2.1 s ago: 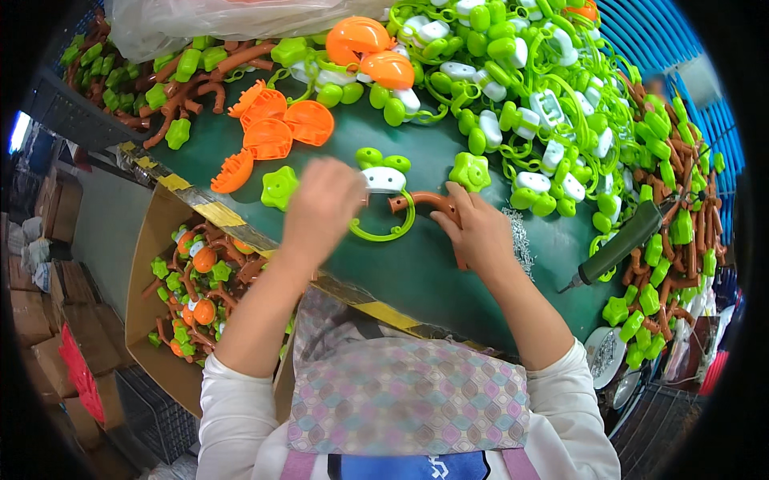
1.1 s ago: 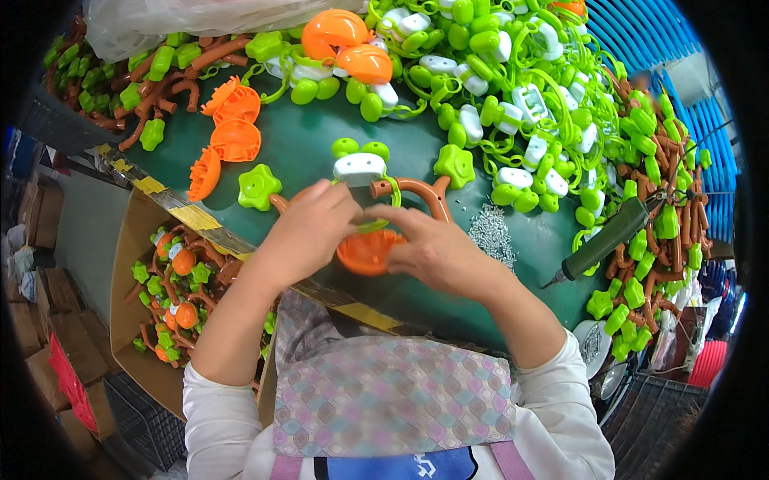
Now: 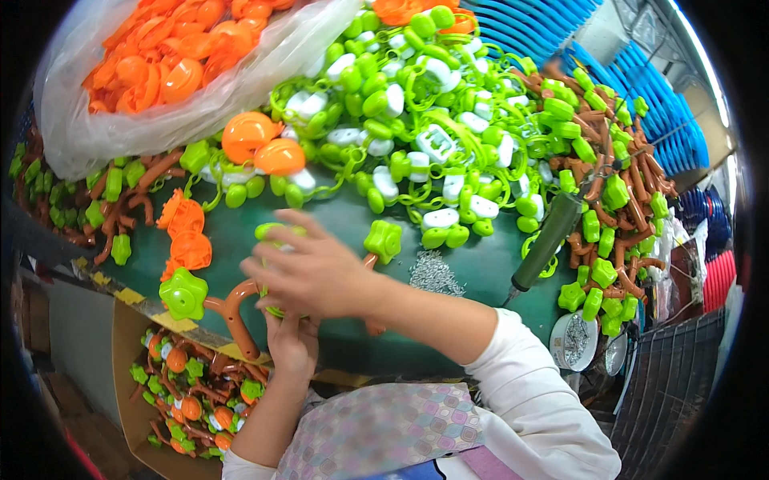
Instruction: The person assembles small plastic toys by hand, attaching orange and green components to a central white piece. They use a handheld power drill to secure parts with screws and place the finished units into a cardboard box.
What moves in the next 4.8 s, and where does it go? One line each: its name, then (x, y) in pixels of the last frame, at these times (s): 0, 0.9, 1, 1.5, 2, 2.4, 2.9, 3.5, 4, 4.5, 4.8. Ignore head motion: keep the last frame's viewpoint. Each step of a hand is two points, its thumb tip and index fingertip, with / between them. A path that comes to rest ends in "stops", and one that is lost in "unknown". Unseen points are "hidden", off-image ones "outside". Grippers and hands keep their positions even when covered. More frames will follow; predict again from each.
green ring frame with white eye piece: (276, 250) (297, 261) (307, 266) (312, 266) (292, 263) (299, 264) (298, 266) (317, 266) (356, 279) (354, 311) (349, 297)
brown branch with green star: (231, 308) (233, 305) (242, 311) (241, 307) (222, 311) (217, 304) (215, 300) (222, 274) (255, 266) (241, 282) (256, 264)
brown branch with green star: (369, 269) (344, 264) (354, 267) (349, 266) (332, 291) (328, 326) (321, 340) (320, 351) (330, 376) (328, 368) (338, 363)
orange back half-shell: hidden (293, 285) (302, 290) (298, 286) hidden hidden hidden hidden (277, 316) hidden hidden
orange smiling face half-shell: hidden hidden hidden (193, 121) (298, 300) (296, 303) (287, 303) (292, 312) (321, 323) (316, 331) (312, 315)
left hand: (286, 301)/(272, 277) (305, 306)/(283, 276) (315, 314)/(288, 286) (314, 311)/(290, 282) (296, 319)/(275, 282) (288, 325)/(277, 285) (265, 317)/(278, 285) (293, 318)/(283, 279) (346, 345)/(311, 290) (334, 353)/(303, 294) (316, 319)/(306, 286)
right hand: (268, 295)/(264, 269) (220, 201)/(210, 182) (200, 143)/(192, 129) (193, 147)/(205, 126) (324, 319)/(293, 261) (326, 326)/(271, 287) (319, 331)/(265, 291) (334, 336)/(270, 290) (345, 352)/(309, 302) (282, 305)/(274, 280) (293, 285)/(290, 261)

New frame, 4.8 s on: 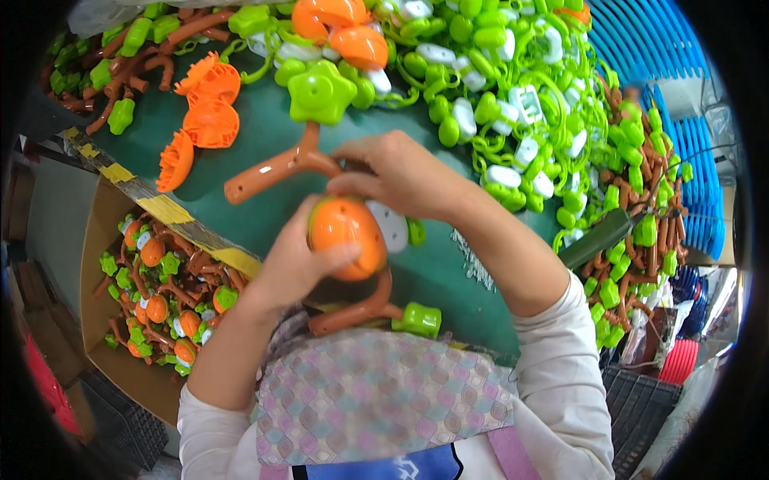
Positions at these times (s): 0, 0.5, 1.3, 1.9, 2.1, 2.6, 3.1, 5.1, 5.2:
green ring frame with white eye piece: (387, 226) (376, 203) (374, 215) (379, 219) (384, 220) (405, 210) (484, 258) (401, 226) (400, 226)
brown branch with green star: (303, 157) (313, 152) (311, 165) (311, 167) (319, 165) (334, 167) (448, 166) (341, 164) (341, 166)
brown branch with green star: (380, 306) (365, 301) (374, 304) (382, 313) (375, 309) (384, 311) hidden (388, 310) (389, 310)
orange smiling face half-shell: (348, 238) (342, 224) (340, 230) (342, 237) (350, 235) (361, 241) (441, 288) (366, 236) (365, 238)
left hand: (358, 244)/(345, 200) (353, 216)/(337, 189) (343, 217)/(337, 198) (346, 229)/(338, 197) (360, 227)/(346, 197) (375, 235)/(358, 201) (456, 317)/(420, 229) (378, 233)/(359, 204) (375, 234)/(356, 204)
right hand: (335, 195)/(335, 165) (372, 259)/(369, 211) (370, 290)/(364, 284) (382, 300)/(382, 290) (380, 281)/(387, 242) (373, 269)/(360, 215) (465, 264)/(471, 174) (418, 267)/(443, 243) (498, 253)/(521, 244)

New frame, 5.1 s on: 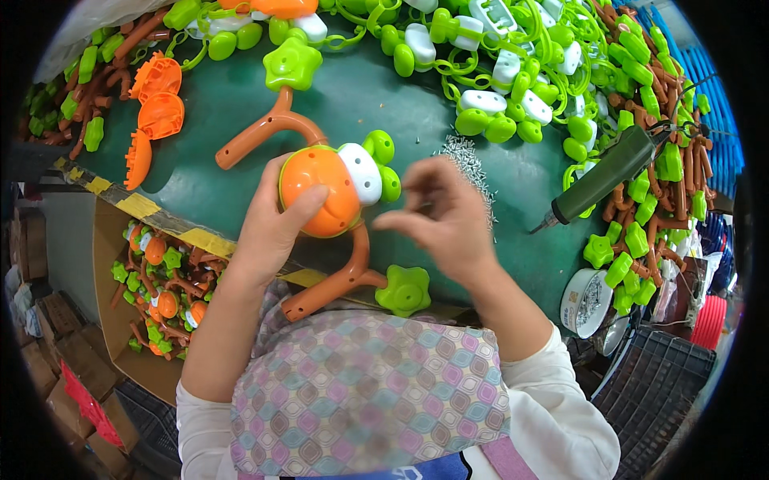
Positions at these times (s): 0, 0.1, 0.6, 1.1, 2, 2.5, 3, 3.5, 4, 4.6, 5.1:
green ring frame with white eye piece: (361, 174) (360, 174) (370, 181) (366, 182) (369, 174) (373, 170) (377, 173) (384, 167) (383, 170) (368, 153) (383, 167)
brown branch with green star: (279, 119) (279, 120) (288, 124) (285, 128) (287, 127) (294, 116) (301, 117) stops
brown branch with green star: (358, 274) (359, 274) (373, 277) (371, 278) (365, 284) (368, 268) (376, 270) (381, 269) stops
orange smiling face half-shell: (321, 192) (321, 193) (331, 200) (327, 203) (328, 199) (334, 187) (342, 189) (353, 186) stops
dark green electric screwdriver: (604, 174) (604, 174) (607, 170) (529, 160) (508, 290) (604, 213) (581, 196) (594, 205) (592, 214) (533, 154) (509, 117)
left hand: (326, 185)/(314, 159) (322, 186)/(311, 159) (334, 197)/(318, 164) (332, 200)/(316, 166) (341, 196)/(321, 164) (341, 188)/(311, 147) (358, 203)/(339, 148) (389, 222)/(394, 205) (373, 218)/(373, 203) (344, 196)/(337, 181) (353, 190)/(342, 176)
right hand: (386, 219)/(413, 187) (484, 191)/(514, 178) (627, 189)/(591, 169) (485, 136)/(499, 94) (419, 338)/(373, 232) (613, 263)/(552, 126) (598, 222)/(545, 135) (649, 261)/(589, 124) (648, 283)/(594, 114) (499, 196)/(395, 104) (479, 135)/(422, 69)

